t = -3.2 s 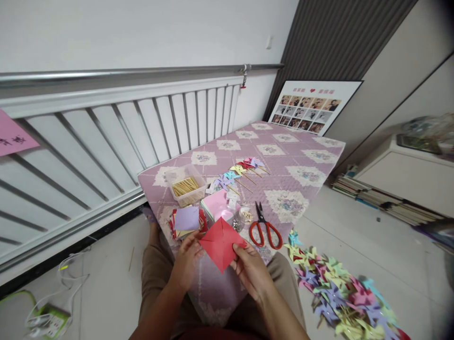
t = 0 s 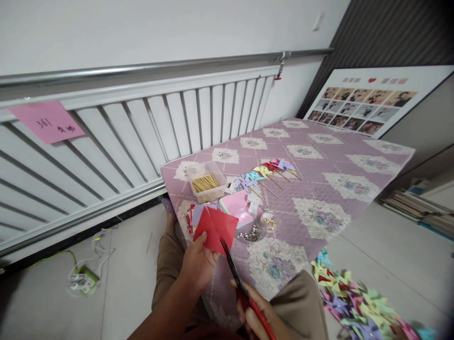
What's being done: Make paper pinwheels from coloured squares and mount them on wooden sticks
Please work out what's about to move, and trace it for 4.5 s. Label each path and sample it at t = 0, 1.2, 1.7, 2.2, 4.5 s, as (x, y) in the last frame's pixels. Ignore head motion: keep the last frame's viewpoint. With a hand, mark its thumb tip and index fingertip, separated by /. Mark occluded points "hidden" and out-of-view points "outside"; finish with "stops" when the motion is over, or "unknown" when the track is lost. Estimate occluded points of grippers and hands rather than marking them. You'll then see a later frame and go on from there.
red paper square: (216, 230) (220, 233) (220, 233) (221, 233) (218, 239)
red-handled scissors: (240, 288) hidden (242, 286) (242, 285) (275, 271)

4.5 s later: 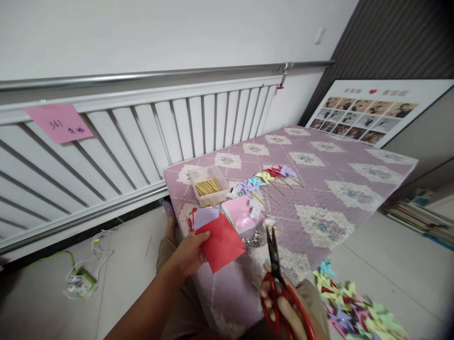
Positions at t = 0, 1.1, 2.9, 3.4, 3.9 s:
red paper square: (221, 243) (236, 249) (225, 235) stops
red-handled scissors: (277, 278) (265, 259) hidden hidden (245, 291)
left hand: (212, 232)/(216, 228) (233, 253)/(234, 247) (220, 236)/(218, 236) (220, 235)/(217, 238) (222, 237)/(220, 239)
right hand: (277, 288)/(266, 265) (247, 255)/(253, 245) unknown

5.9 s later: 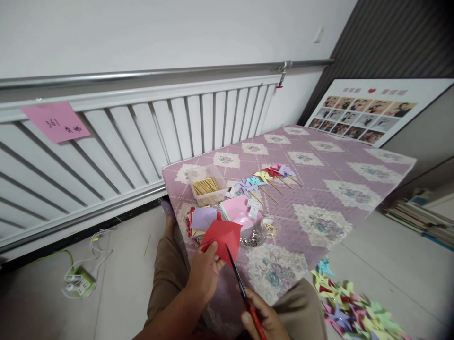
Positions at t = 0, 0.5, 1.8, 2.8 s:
red paper square: (222, 240) (222, 239) (222, 244) (235, 255)
red-handled scissors: (243, 291) (242, 290) hidden (264, 261)
left hand: (221, 242)/(216, 242) (219, 242)/(216, 242) (214, 239)/(215, 238) (223, 261)/(228, 260)

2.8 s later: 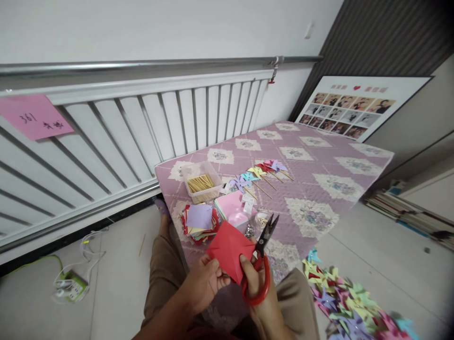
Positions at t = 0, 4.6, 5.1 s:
red paper square: (231, 251) (217, 237) (216, 236)
left hand: (220, 258)/(224, 256) (219, 243)/(216, 244) (219, 243)/(216, 248)

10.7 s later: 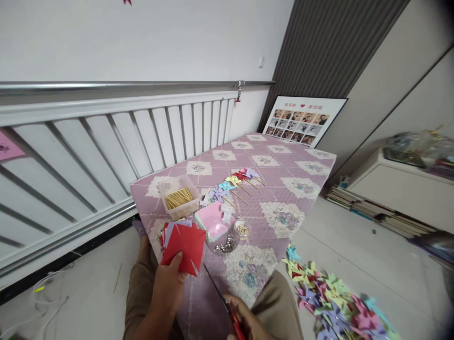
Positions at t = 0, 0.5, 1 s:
red-handled scissors: hidden (259, 289) (248, 271)

